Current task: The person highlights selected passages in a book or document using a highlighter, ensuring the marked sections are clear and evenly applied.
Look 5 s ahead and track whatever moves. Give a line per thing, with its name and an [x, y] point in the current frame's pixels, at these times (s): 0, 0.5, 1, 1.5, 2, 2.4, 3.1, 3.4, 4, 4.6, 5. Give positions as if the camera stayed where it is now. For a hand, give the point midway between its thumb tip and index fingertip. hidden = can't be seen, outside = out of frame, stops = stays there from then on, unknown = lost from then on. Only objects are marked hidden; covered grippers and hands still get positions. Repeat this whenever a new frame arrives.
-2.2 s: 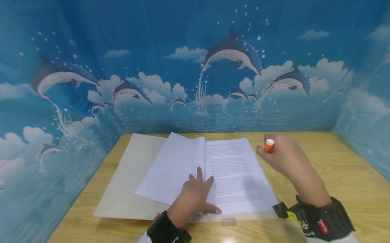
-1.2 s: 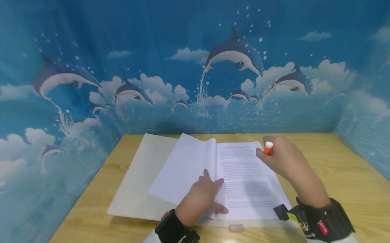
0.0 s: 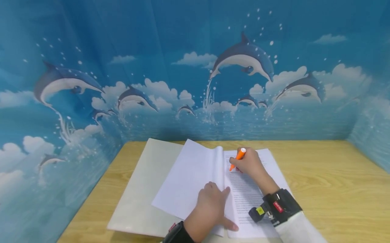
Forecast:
orange highlighter: [238, 159] [236, 161] [236, 161] [237, 161] [239, 160] [243, 160] [252, 160] [255, 160] [266, 160] [275, 160] [268, 152]
right hand: [234, 161] [234, 162] [233, 162] [233, 162] [236, 162] [239, 162] [249, 162] [252, 162] [263, 162] [271, 161] [263, 155]

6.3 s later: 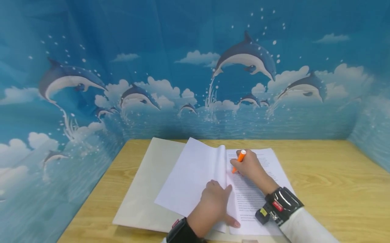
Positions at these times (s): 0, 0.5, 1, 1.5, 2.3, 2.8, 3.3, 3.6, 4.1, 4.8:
orange highlighter: [239, 160] [247, 160] [256, 160] [267, 160] [280, 160] [253, 160] [239, 162] [241, 162] [256, 162] [280, 162]
right hand: [237, 161] [244, 161] [254, 162] [264, 162] [276, 162] [250, 161] [236, 164] [238, 164] [253, 164] [275, 164]

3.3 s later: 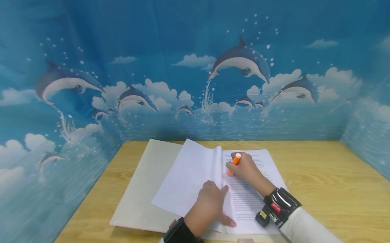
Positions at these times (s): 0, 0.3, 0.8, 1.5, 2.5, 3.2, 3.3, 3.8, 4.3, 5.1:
orange highlighter: [235, 163] [236, 162] [252, 162] [275, 162] [236, 165] [243, 163] [246, 163] [264, 163] [279, 164] [235, 164]
right hand: [232, 164] [234, 164] [249, 164] [270, 164] [233, 168] [239, 167] [242, 166] [259, 166] [273, 166] [232, 167]

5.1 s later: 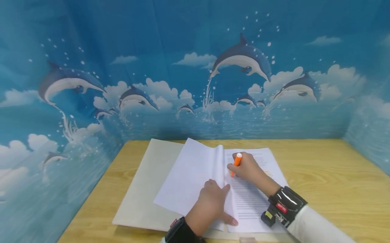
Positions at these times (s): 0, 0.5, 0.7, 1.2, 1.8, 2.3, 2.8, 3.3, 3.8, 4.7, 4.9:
orange highlighter: [236, 163] [237, 163] [240, 163] [250, 163] [263, 163] [275, 162] [282, 163] [277, 160] [239, 164] [240, 164] [244, 164]
right hand: [233, 166] [234, 166] [237, 166] [247, 166] [259, 165] [270, 166] [277, 165] [271, 163] [236, 167] stops

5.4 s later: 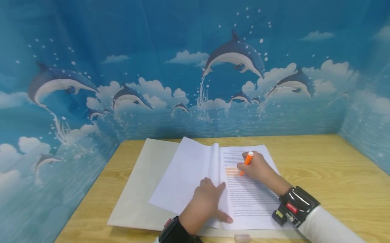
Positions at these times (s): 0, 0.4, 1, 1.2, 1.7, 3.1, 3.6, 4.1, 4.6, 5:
orange highlighter: [247, 162] [255, 162] [270, 162] [274, 161] [268, 159] [238, 165] [246, 165] [259, 164] [271, 165] [278, 164]
right hand: [243, 165] [251, 165] [265, 165] [269, 165] [261, 162] [235, 169] [242, 168] [255, 167] [267, 168] [273, 167]

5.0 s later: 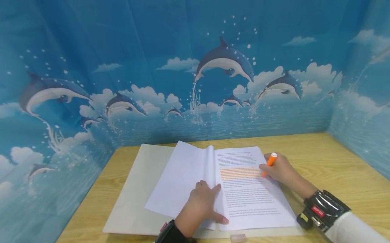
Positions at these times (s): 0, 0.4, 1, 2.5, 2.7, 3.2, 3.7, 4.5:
orange highlighter: [270, 163] [269, 162] [230, 167] [240, 167] [243, 167] [251, 166] [259, 165] [270, 166]
right hand: [265, 167] [263, 165] [227, 170] [237, 170] [239, 170] [248, 169] [255, 168] [265, 169]

